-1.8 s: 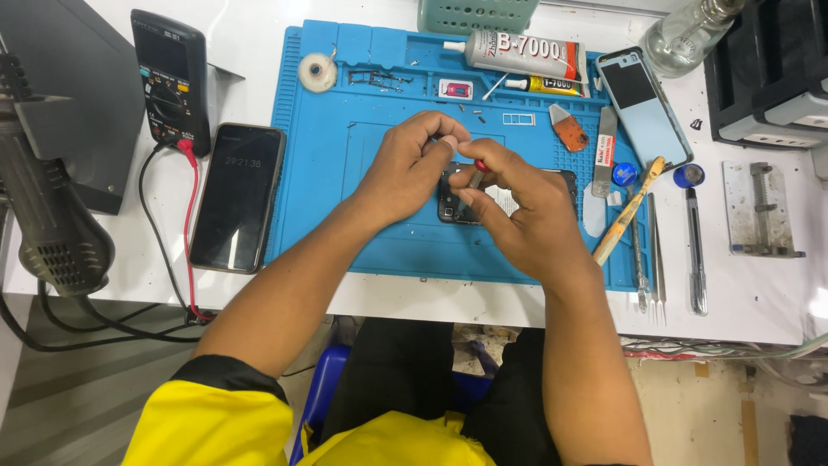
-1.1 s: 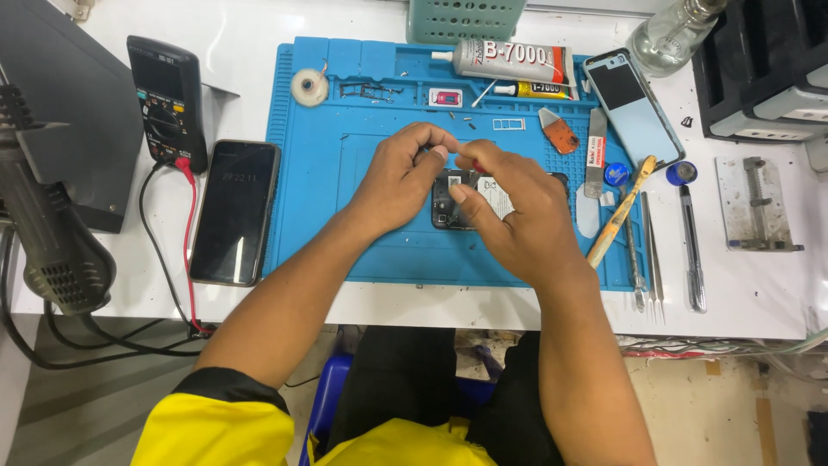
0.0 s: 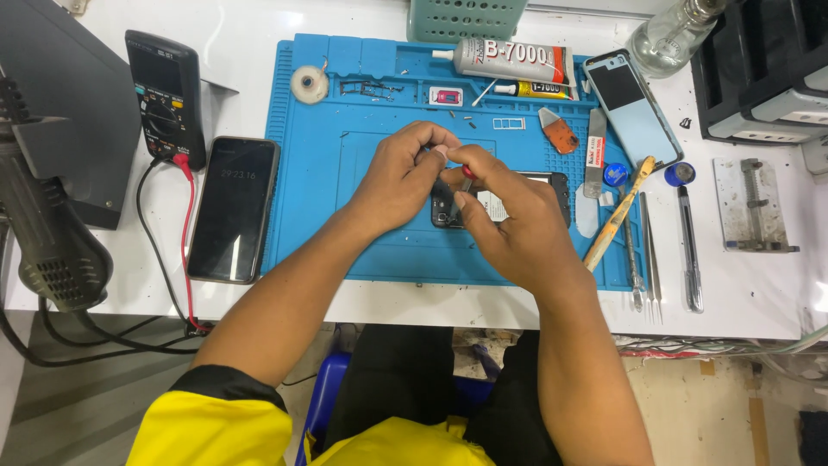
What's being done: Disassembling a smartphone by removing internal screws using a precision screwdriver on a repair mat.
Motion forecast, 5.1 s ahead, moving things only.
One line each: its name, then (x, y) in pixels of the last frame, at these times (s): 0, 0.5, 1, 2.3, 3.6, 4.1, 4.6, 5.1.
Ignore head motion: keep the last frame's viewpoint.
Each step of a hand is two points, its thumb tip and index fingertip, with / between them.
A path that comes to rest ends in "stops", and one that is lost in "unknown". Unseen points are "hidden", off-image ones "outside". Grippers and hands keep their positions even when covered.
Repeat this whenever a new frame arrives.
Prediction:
silver precision screwdriver with red cap: (464, 185) (461, 184) (458, 183) (462, 188) (462, 184) (473, 179) (481, 171) (525, 143)
left hand: (436, 148)/(461, 146) (440, 147)/(464, 145) (441, 145)/(461, 146) (439, 148)/(461, 148) (437, 149)/(461, 145) (437, 147)/(459, 145) (438, 147)/(461, 146) (449, 170)/(467, 162)
right hand: (461, 196)/(451, 154) (453, 199)/(444, 152) (451, 197)/(442, 151) (458, 202)/(445, 160) (454, 192)/(451, 153) (456, 188)/(464, 147) (463, 192)/(479, 126) (503, 151)/(565, 93)

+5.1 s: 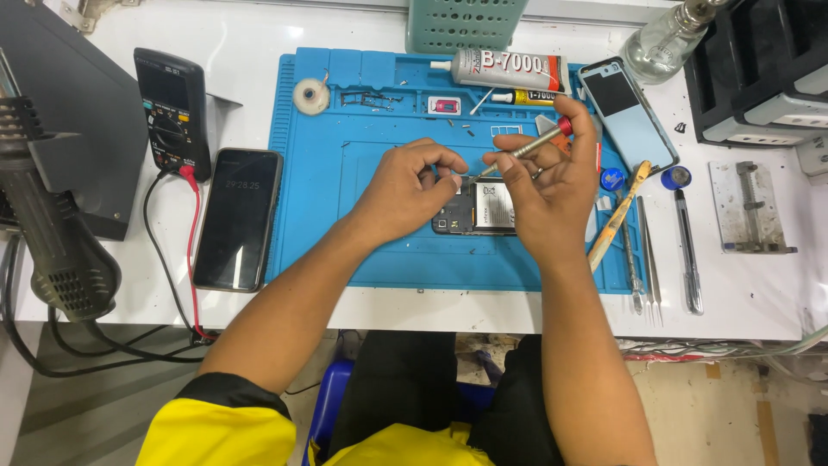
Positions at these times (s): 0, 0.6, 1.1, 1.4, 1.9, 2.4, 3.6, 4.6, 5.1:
silver precision screwdriver with red cap: (523, 150) (522, 154) (519, 154) (517, 155) (531, 151) (531, 150) (521, 155) (480, 174) (476, 174)
left hand: (449, 178)/(466, 169) (456, 182)/(470, 178) (457, 183)/(466, 183) (451, 181)/(462, 185) (446, 171)/(458, 182) (454, 167)/(459, 182) (442, 156)/(459, 169) (432, 150)/(456, 147) (432, 156)/(453, 149)
right hand: (502, 158)/(560, 101) (496, 154)/(559, 105) (497, 154)/(556, 106) (493, 157)/(558, 106) (513, 148)/(589, 107) (514, 145)/(579, 108) (502, 151)/(560, 110) (465, 185)/(484, 128) (461, 181)/(469, 136)

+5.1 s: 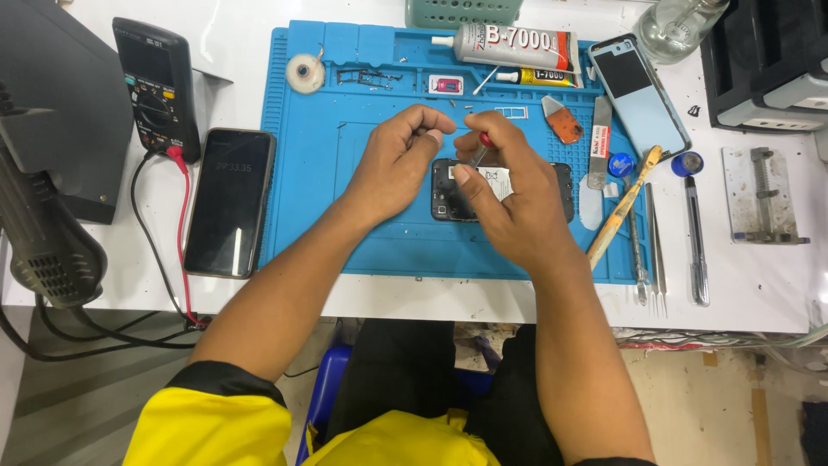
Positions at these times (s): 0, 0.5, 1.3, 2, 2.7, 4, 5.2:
silver precision screwdriver with red cap: (476, 158) (483, 157) (475, 157) (466, 163) (466, 164) (499, 142) (530, 127)
left hand: (430, 138)/(452, 131) (430, 136)/(452, 126) (432, 138)/(454, 125) (432, 137)/(454, 125) (439, 153)/(459, 145) (451, 161)/(462, 164) (460, 144)/(462, 150)
right hand: (460, 166)/(469, 117) (465, 161)/(478, 118) (469, 171)/(471, 115) (452, 174)/(454, 120) (470, 178)/(460, 122) (494, 154)/(517, 94) (523, 129)/(584, 79)

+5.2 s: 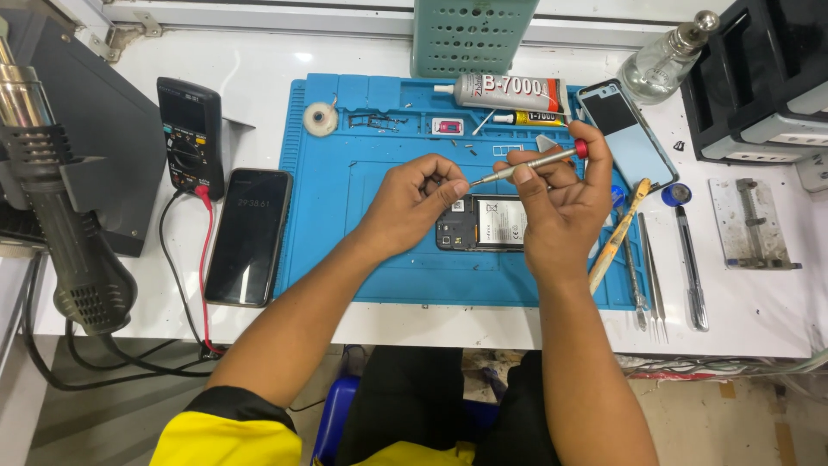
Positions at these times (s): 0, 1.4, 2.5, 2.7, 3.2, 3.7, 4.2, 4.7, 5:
silver precision screwdriver with red cap: (527, 166) (530, 168) (479, 192) (475, 193) (473, 190) (465, 195) (473, 193) stops
left hand: (463, 181)/(465, 186) (454, 169)/(460, 191) (436, 159)/(456, 166) (437, 160)/(456, 166) (436, 158)/(454, 165) (436, 159)/(454, 168) stops
right hand: (520, 167)/(573, 124) (525, 169)/(588, 127) (475, 201)/(488, 150) (474, 201)/(480, 150) (463, 197)/(474, 157) (462, 201)/(462, 163) (459, 195)/(471, 161) (455, 197)/(473, 153) (459, 200)/(467, 156)

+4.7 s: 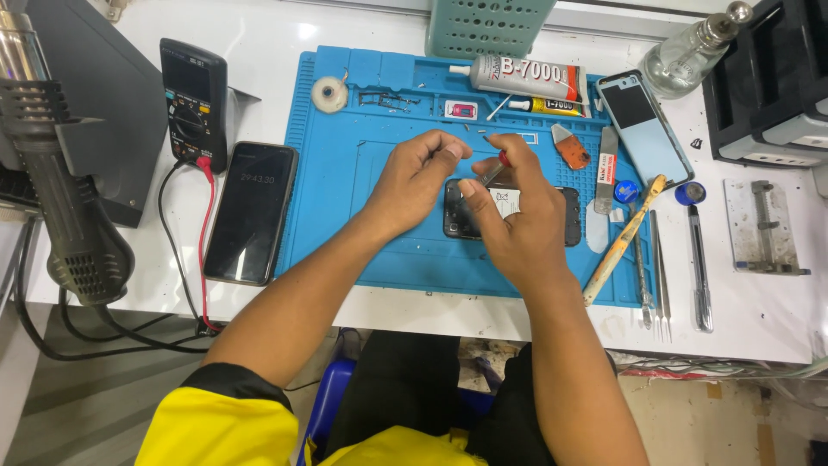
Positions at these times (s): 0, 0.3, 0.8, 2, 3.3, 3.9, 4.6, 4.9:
silver precision screwdriver with red cap: (490, 173) (486, 174) (482, 177) (536, 153) (549, 152) (530, 173) (521, 173) (518, 174)
left hand: (455, 142)/(472, 155) (456, 143)/(473, 155) (457, 148)/(474, 157) (469, 174)/(474, 176) (471, 156)/(477, 176) (454, 146)/(470, 153) stops
right hand: (469, 181)/(492, 136) (473, 185)/(485, 138) (466, 188)/(480, 137) (512, 161)/(582, 108) (530, 156)/(614, 111) (517, 185)/(556, 116) (511, 190)/(539, 120) (511, 192)/(529, 124)

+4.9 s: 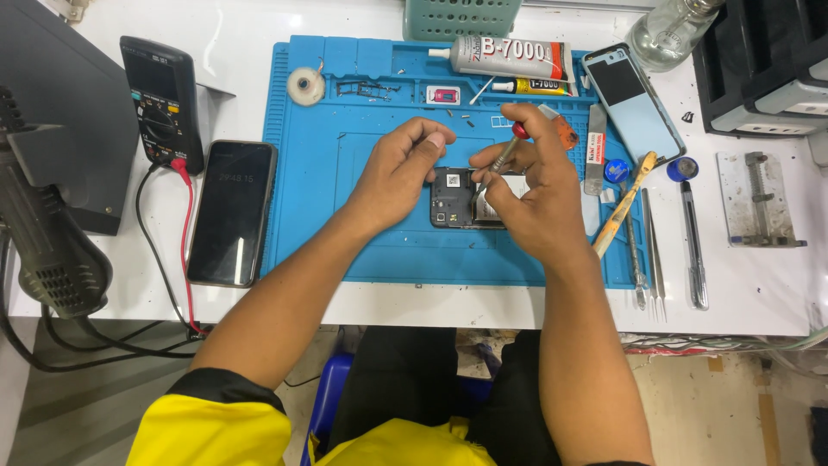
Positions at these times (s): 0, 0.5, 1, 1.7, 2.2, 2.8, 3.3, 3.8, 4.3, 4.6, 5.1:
silver precision screwdriver with red cap: (501, 159) (498, 162) (486, 163) (488, 158) (498, 158) (484, 162) (479, 166) (476, 164) (484, 166) (493, 157) (494, 158)
right hand: (495, 178)/(509, 106) (481, 169)/(489, 120) (481, 174)/(474, 126) (456, 166)/(478, 119) (471, 168)/(494, 118) (461, 168)/(476, 120) (471, 176)/(469, 130) (470, 179)/(465, 128) (483, 179)/(477, 124) (479, 169)/(490, 122) (484, 170)/(488, 119)

